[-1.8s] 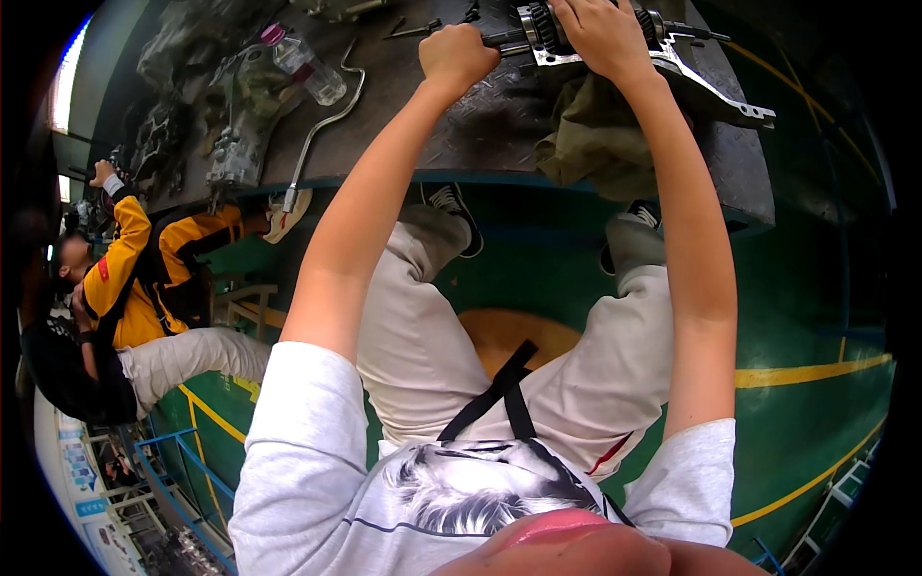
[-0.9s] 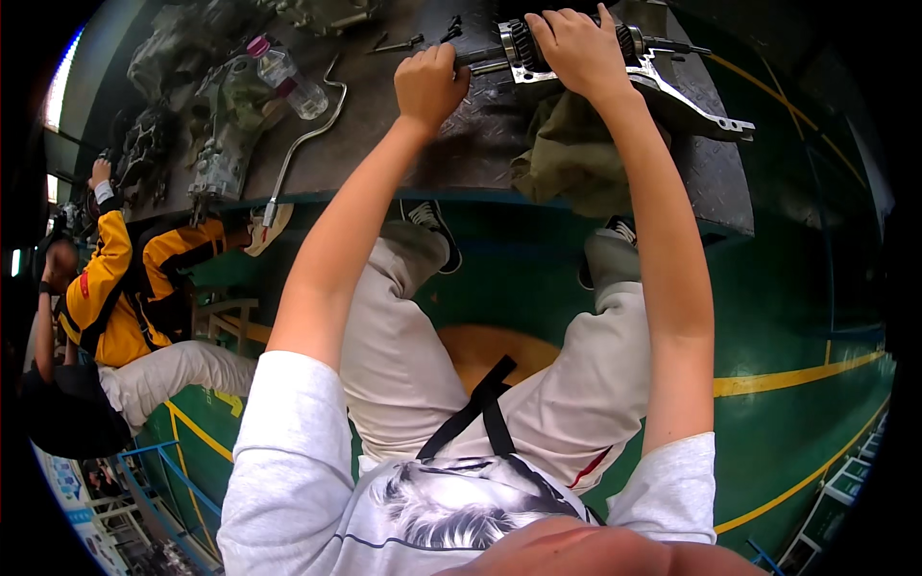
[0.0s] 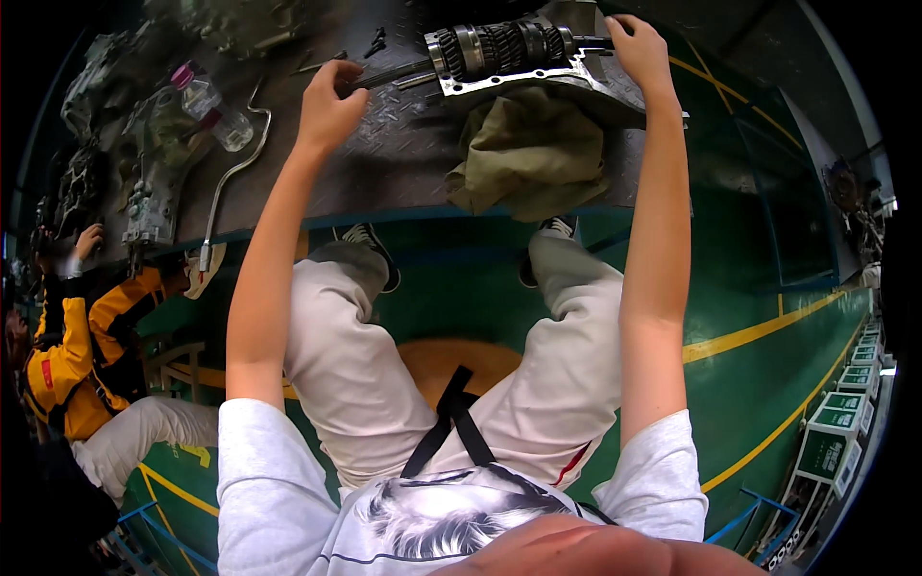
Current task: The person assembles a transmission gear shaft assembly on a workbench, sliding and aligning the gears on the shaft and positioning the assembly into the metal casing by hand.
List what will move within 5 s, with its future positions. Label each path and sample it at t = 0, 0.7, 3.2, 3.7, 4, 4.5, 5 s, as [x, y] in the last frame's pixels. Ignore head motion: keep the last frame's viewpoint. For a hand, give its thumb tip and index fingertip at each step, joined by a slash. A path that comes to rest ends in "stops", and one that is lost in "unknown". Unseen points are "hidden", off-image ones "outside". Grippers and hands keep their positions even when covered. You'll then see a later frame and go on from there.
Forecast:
transmission gear shaft: [493, 49] [488, 49] [479, 48] [470, 56] [477, 58] [466, 58] [462, 57]
left hand: [364, 89]/[355, 70] [331, 81]/[333, 99] [350, 80]/[357, 98] [364, 71]/[363, 94] [408, 98]/[394, 77] [401, 86]/[392, 81] [399, 86]/[390, 84]
right hand: [611, 15]/[616, 11] [615, 21]/[634, 33] unknown

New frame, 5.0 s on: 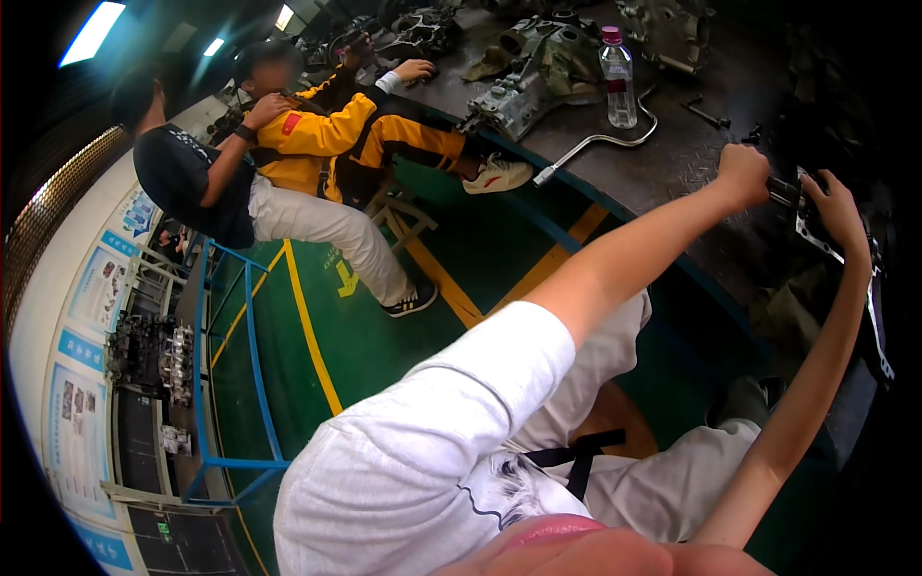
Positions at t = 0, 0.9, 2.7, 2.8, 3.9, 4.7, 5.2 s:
transmission gear shaft: [810, 207] [815, 217] [826, 210] [819, 200] [813, 200] [816, 210] [830, 219]
left hand: [760, 190]/[754, 182] [761, 196]/[762, 176] [753, 177]/[753, 154] [749, 175]/[749, 154] [752, 169]/[745, 170] [750, 160]/[740, 173] [744, 162]/[739, 167]
right hand: [808, 177]/[822, 175] [817, 188]/[830, 176] [790, 218]/[826, 199] [785, 213]/[820, 194] [824, 194]/[844, 182] [821, 198]/[840, 188] [862, 241]/[873, 233]

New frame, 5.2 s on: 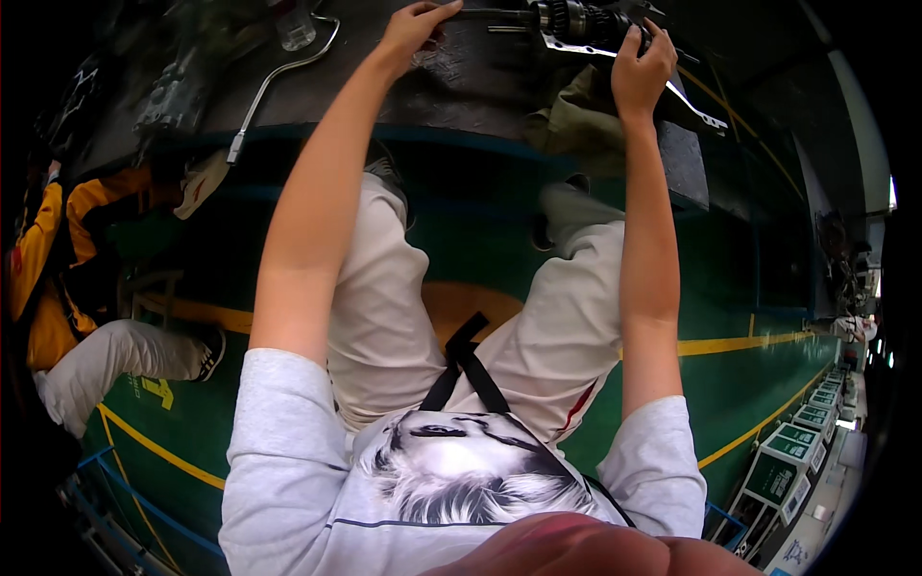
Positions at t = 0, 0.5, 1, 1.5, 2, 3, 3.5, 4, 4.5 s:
clear water bottle with pink cap: [291, 20] [291, 20] [291, 20] [291, 20] [291, 20] [291, 20] [291, 20] [291, 20] outside
left hand: [455, 8]/[450, 17] [454, 10]/[449, 24] outside/[436, 21] [439, 12]/[433, 21] [428, 4]/[425, 17] [433, 7]/[422, 29] [412, 10]/[412, 27] [377, 26]/[356, 32] [310, 5]/[259, 16]
right hand: [633, 29]/[644, 20] [627, 32]/[639, 19] [621, 33]/[635, 19] [568, 17]/outside [513, 26]/[514, 6] [509, 37]/[517, 8] [489, 34]/[497, 6] [481, 31]/[493, 4] [502, 33]/[504, 10]

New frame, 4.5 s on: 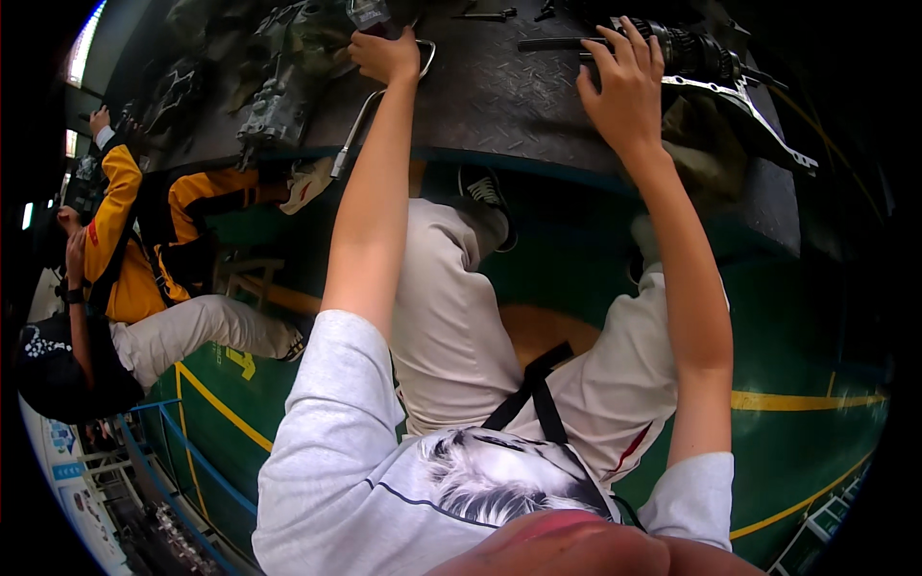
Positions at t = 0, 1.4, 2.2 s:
clear water bottle with pink cap: [369, 14] [380, 25] [408, 15]
left hand: [410, 28]/[362, 37] [421, 55]/[389, 55] [446, 48]/[408, 44]
right hand: [595, 66]/[595, 42] [626, 50]/[624, 34] [619, 55]/[619, 27]

